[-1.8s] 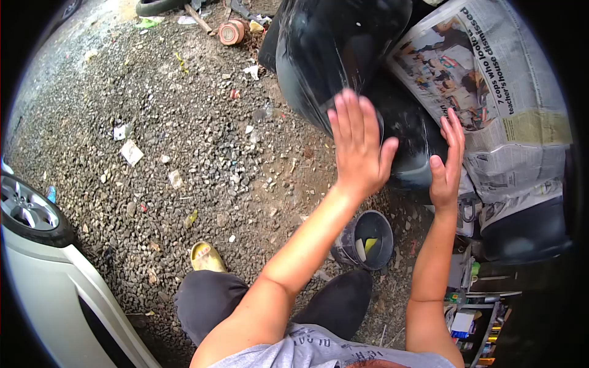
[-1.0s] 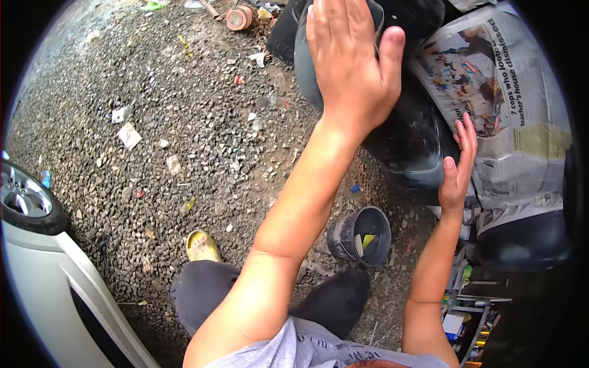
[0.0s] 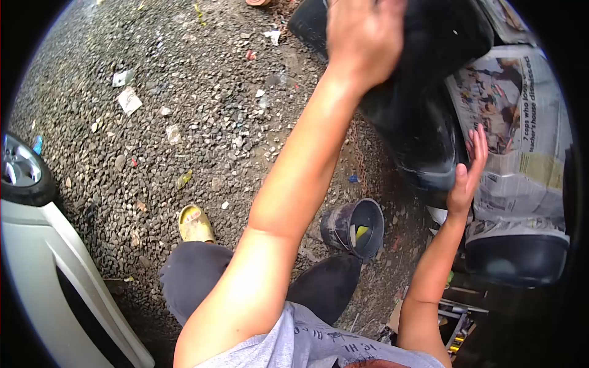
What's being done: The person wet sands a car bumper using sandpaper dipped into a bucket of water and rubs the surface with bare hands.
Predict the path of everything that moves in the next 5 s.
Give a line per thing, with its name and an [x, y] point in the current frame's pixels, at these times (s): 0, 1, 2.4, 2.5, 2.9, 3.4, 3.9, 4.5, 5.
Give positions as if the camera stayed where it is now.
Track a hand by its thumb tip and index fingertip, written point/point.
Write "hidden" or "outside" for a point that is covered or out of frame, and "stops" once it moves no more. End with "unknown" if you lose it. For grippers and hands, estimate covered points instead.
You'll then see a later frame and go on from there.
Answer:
folded sandpaper sheet (dark grey with yellow backing): hidden hidden hidden hidden [385, 258] [374, 273] [356, 224] [366, 232] [375, 238]
left hand: outside [352, 149]/[354, 138] [445, 113]/[443, 99] [440, 108]/[440, 95] [451, 122]/[452, 108] [448, 120]/[447, 106] [445, 115]/[447, 104] stops
right hand: [463, 163]/[476, 130] [410, 181]/[432, 150] [344, 227]/[342, 224] [343, 229]/[339, 228] [389, 262]/[388, 261] [377, 274]/[375, 271] [348, 237]/[344, 239] [340, 220]/[337, 217] [380, 244]/[384, 236]

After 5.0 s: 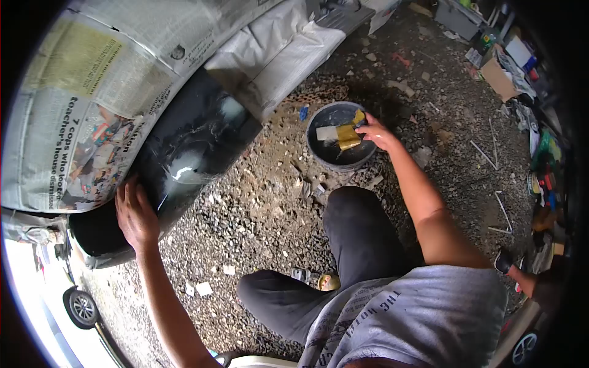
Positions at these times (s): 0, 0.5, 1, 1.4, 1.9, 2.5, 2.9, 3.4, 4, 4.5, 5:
folded sandpaper sheet (dark grey with yellow backing): [350, 132] [327, 152] [304, 214] [293, 210] [318, 191] [187, 125] [156, 145] [152, 148] hidden hidden [205, 90]
left hand: [136, 188]/[132, 175] [169, 225]/[163, 219] [289, 217]/[290, 219] [280, 220]/[280, 222] [285, 215]/[285, 213] [71, 240]/[65, 247] [77, 240]/[68, 244] stops
right hand: [357, 130]/[354, 116] [346, 128]/[325, 130] [306, 201]/[302, 215] [300, 207]/[301, 202] [329, 195]/[322, 184] [187, 153]/[179, 120] [158, 164]/[155, 130] [151, 184]/[150, 151] [193, 146]/[201, 105] [212, 155]/[219, 112] [205, 119]/[216, 95]

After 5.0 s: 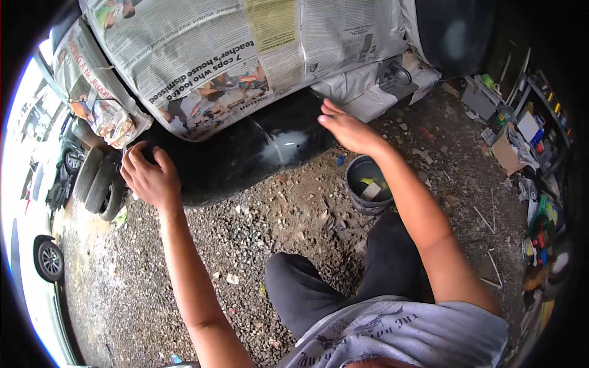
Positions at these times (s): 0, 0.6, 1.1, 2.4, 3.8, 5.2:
folded sandpaper sheet (dark grey with yellow backing): [322, 99] [245, 131] [243, 129] [197, 151] [241, 131] [255, 159]
left hand: [153, 148]/[141, 143] [153, 149]/[142, 143] [146, 176]/[132, 167] stops
right hand: [321, 115]/[322, 107] [230, 156]/[236, 137] [228, 146]/[234, 130] [187, 159]/[197, 153] [238, 144]/[247, 125] [250, 163]/[253, 137]

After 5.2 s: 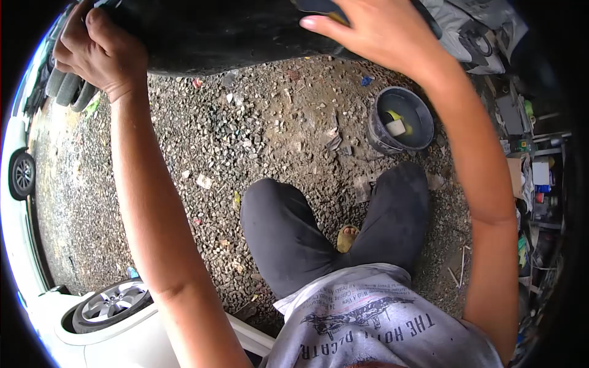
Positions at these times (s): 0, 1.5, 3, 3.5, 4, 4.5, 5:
folded sandpaper sheet (dark grey with yellow backing): [322, 11] outside [305, 36] [323, 34] outside outside [319, 14]
right hand: [318, 10]/outside [123, 36]/outside [297, 74]/[289, 34] [316, 75]/[308, 33] [279, 3]/outside [316, 19]/outside [280, 50]/[314, 4]

